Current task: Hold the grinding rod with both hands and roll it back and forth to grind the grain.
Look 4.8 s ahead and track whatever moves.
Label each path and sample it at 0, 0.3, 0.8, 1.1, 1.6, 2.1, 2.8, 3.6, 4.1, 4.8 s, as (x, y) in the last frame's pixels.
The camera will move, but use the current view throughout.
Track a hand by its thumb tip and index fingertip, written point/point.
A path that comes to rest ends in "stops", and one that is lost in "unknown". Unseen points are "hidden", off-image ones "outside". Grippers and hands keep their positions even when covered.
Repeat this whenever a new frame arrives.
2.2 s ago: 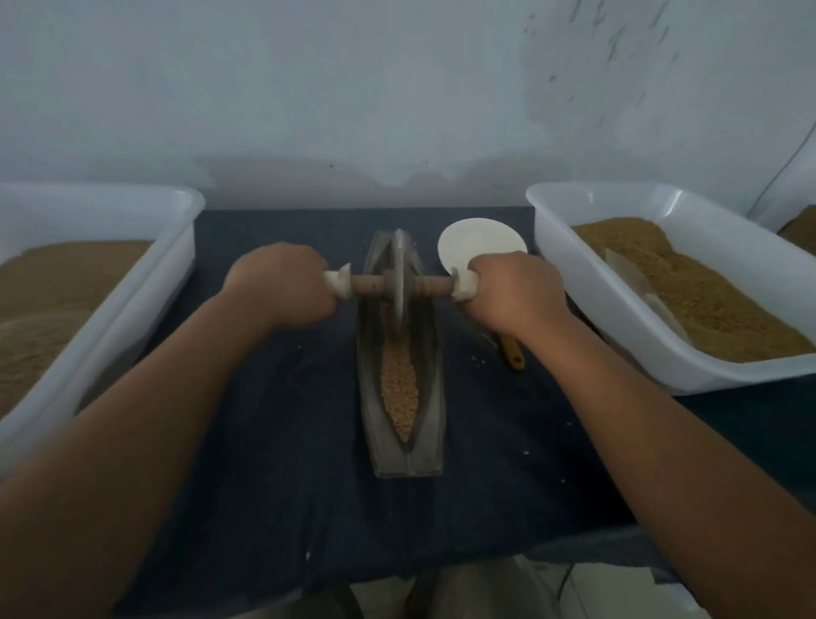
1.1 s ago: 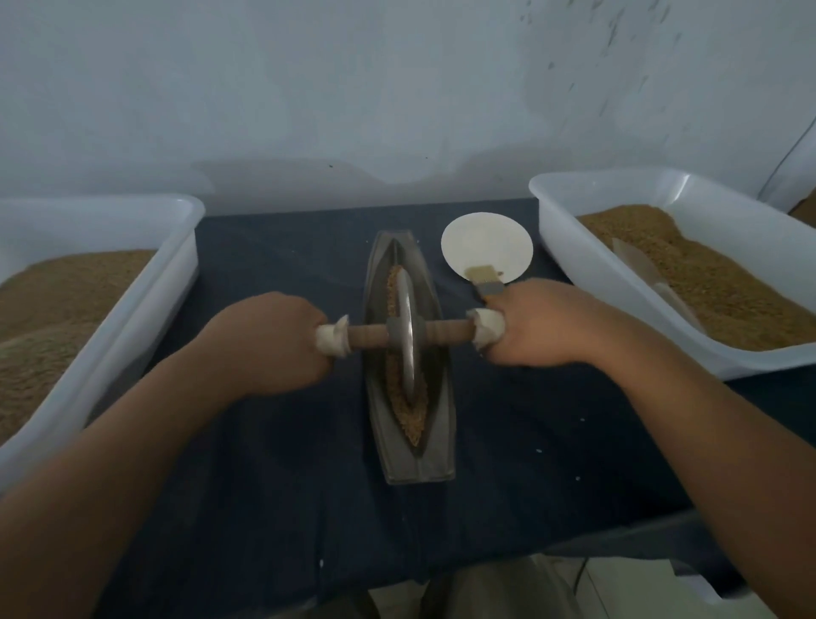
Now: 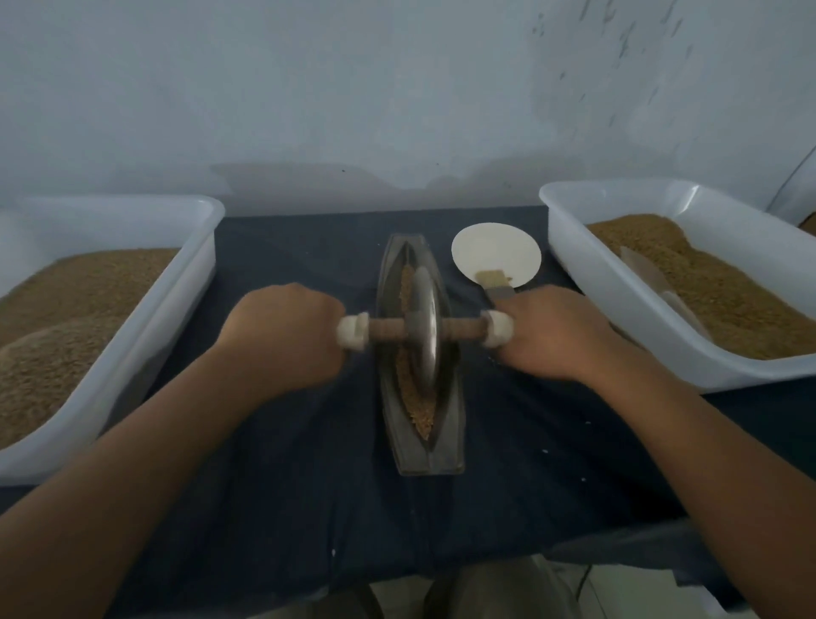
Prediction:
metal grinding wheel with wooden handles: (425, 329) (417, 299) (424, 346) (413, 272) (417, 292) (425, 338) (415, 321) (412, 281) (423, 320) (411, 308)
left hand: (342, 338)/(313, 343) (346, 306)/(324, 313) (337, 363)/(303, 360) (344, 284)/(326, 291) (348, 296)/(323, 307) (338, 346)/(309, 348) (343, 330)/(312, 340) (344, 291)/(325, 297) (346, 326)/(318, 334) (347, 316)/(320, 329)
right hand: (489, 342)/(509, 341) (477, 303)/(500, 307) (499, 365)/(521, 362) (479, 278)/(494, 283) (474, 297)/(501, 302) (494, 360)/(520, 358) (483, 329)/(507, 327) (477, 293)/(498, 292) (488, 339)/(506, 334) (476, 312)/(503, 311)

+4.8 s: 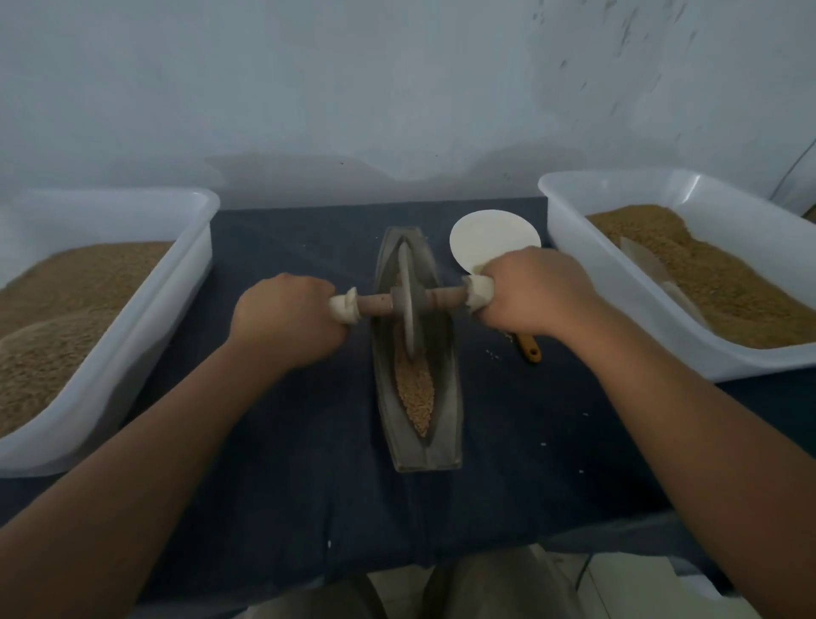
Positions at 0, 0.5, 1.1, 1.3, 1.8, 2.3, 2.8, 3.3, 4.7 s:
metal grinding wheel with wooden handles: (408, 301) (419, 324) (421, 337) (415, 293) (419, 336) (418, 329) (406, 293) (413, 270) (411, 295)
left hand: (344, 309)/(317, 322) (340, 332)/(310, 339) (338, 349)/(304, 353) (344, 302)/(319, 311) (342, 341)/(303, 352) (343, 333)/(305, 347) (338, 308)/(317, 321) (338, 279)/(324, 283) (342, 306)/(318, 314)
right hand: (473, 304)/(501, 304) (489, 347)/(501, 333) (491, 344)/(515, 342) (476, 303)/(498, 303) (493, 351)/(521, 349) (488, 343)/(508, 335) (478, 296)/(496, 295) (467, 282)/(491, 288) (476, 303)/(498, 304)

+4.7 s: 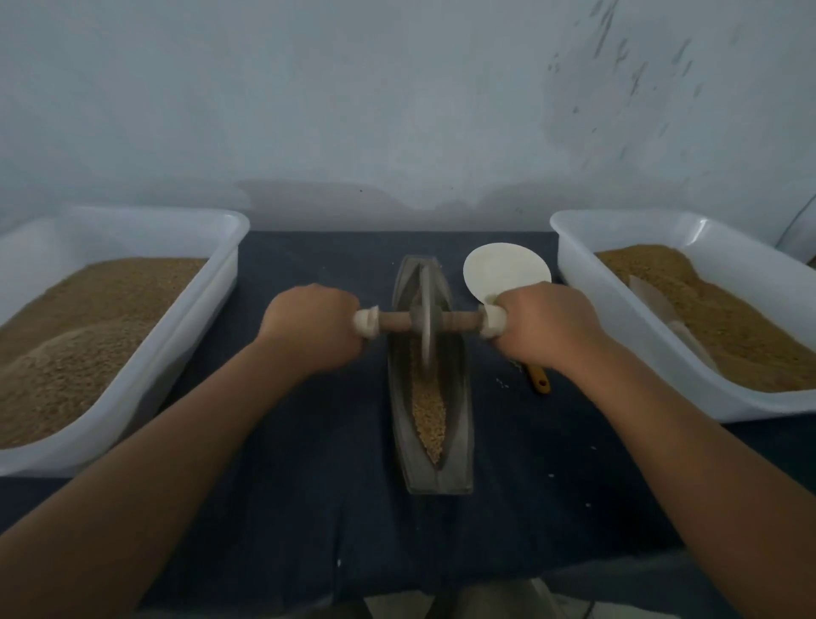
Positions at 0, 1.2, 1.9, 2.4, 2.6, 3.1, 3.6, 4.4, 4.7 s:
metal grinding wheel with wooden handles: (426, 320) (422, 304) (428, 332) (425, 308) (430, 356) (428, 341) (422, 308) (431, 364) (426, 297)
left hand: (359, 327)/(336, 334) (360, 309)/(340, 318) (355, 337)/(333, 341) (362, 313)/(341, 322) (361, 354)/(325, 366) (359, 345)/(329, 355) (361, 314)/(340, 323) (355, 373)/(318, 380) (359, 304)/(341, 309)
right hand: (489, 331)/(509, 333) (484, 311)/(505, 315) (495, 351)/(512, 350) (486, 319)/(504, 323) (502, 377)/(522, 370) (495, 355)/(514, 352) (482, 314)/(506, 322) (504, 384)/(520, 377) (480, 306)/(505, 313)

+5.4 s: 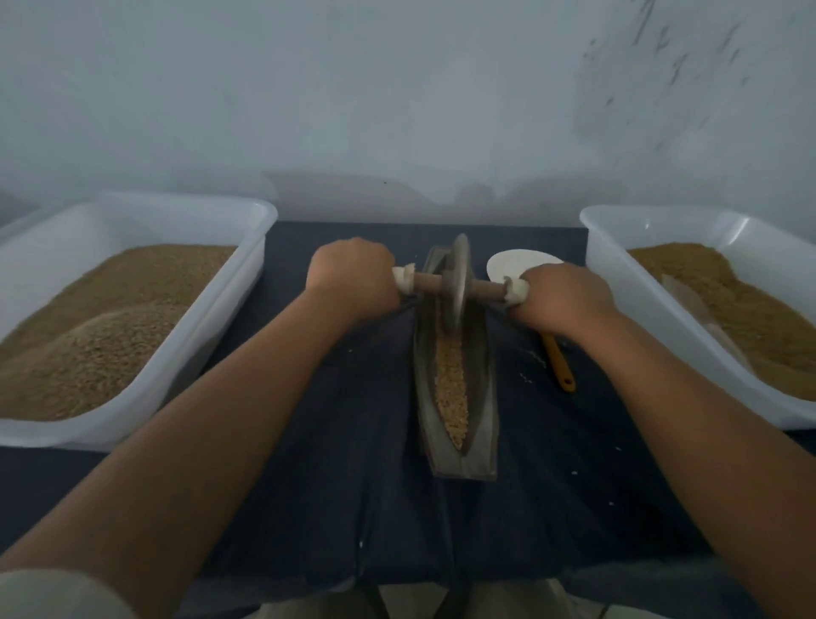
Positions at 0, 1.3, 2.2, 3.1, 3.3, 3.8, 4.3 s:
metal grinding wheel with wooden handles: (456, 285) (459, 289) (448, 333) (468, 371) (457, 310) (460, 359) (454, 341)
left hand: (407, 292)/(372, 291) (402, 293)/(372, 296) (379, 347)/(352, 354) (368, 365)/(344, 373) (391, 301)/(366, 314) (386, 348)/(353, 366) (385, 342)/(357, 347)
right hand: (506, 300)/(529, 304) (505, 300)/(531, 311) (523, 343)/(546, 345) (535, 386)/(567, 398) (513, 316)/(537, 329) (530, 376)/(557, 375) (525, 359)/(547, 355)

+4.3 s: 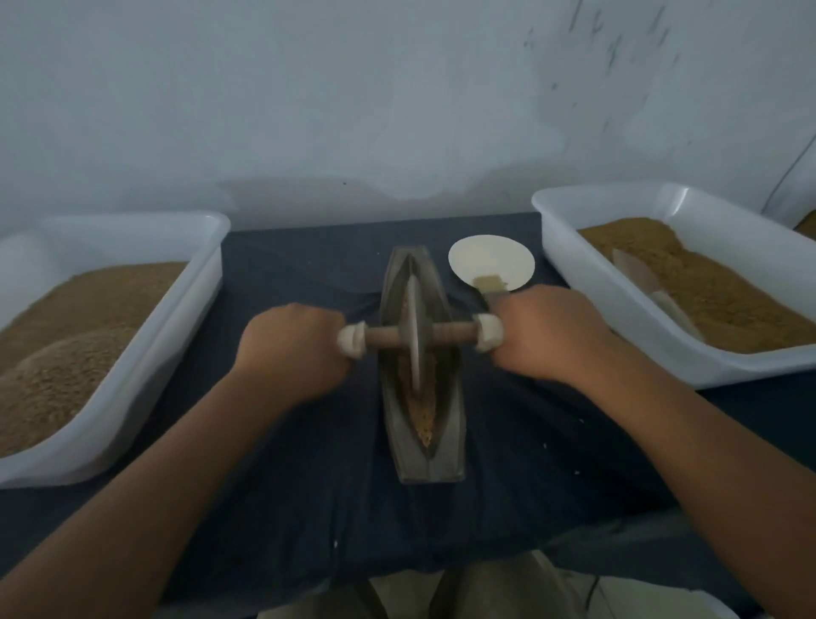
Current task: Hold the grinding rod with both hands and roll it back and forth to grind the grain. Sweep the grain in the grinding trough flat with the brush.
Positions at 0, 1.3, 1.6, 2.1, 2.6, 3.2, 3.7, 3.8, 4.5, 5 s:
metal grinding wheel with wooden handles: (416, 334) (369, 301) (375, 303) (354, 286) (349, 283) (353, 287) (355, 286) (355, 287) (361, 290) (378, 301)
orange-handled brush: (495, 295) (517, 305) (520, 276) (448, 281) (435, 267) (459, 346) (441, 341) (451, 315) (452, 321) (533, 316)
left hand: (349, 342)/(321, 351) (336, 346)/(330, 355) (345, 360)/(335, 366) (335, 353)/(322, 364) (333, 351)/(321, 363) (335, 352)/(322, 362) (336, 352)/(325, 359) (335, 352)/(325, 358) (335, 355)/(324, 359) (344, 355)/(338, 362)
right hand: (486, 344)/(507, 339) (520, 298)/(497, 305) (510, 266)/(501, 272) (441, 268)/(450, 288) (428, 257)/(439, 273) (441, 305)/(452, 338) (428, 306)/(437, 336) (437, 281)/(445, 312) (438, 286)/(445, 319) (537, 292)/(521, 311)

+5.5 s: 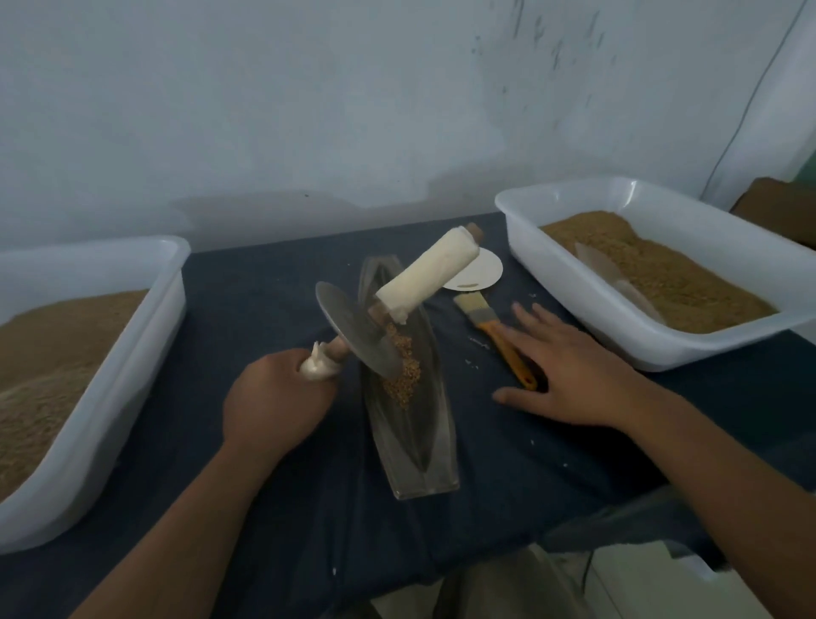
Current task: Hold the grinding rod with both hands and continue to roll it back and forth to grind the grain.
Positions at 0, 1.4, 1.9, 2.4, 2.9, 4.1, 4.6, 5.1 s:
metal grinding wheel with wooden handles: (366, 324) (400, 345) (406, 350) (395, 323) (392, 293) (391, 293) (390, 294) (398, 332)
left hand: (327, 368)/(326, 375) (329, 368)/(309, 373) (331, 373)/(312, 377) (337, 342)/(310, 348) (343, 308)/(317, 314) (343, 309)/(317, 315) (336, 309)/(312, 317) (334, 349)/(309, 352)
right hand: (495, 394)/(490, 317) (471, 345)/(491, 338) (470, 351)/(489, 343) (464, 321)/(480, 322) (452, 298)/(470, 298) (459, 295)/(470, 299) (459, 295)/(471, 299) (468, 344)/(483, 340)

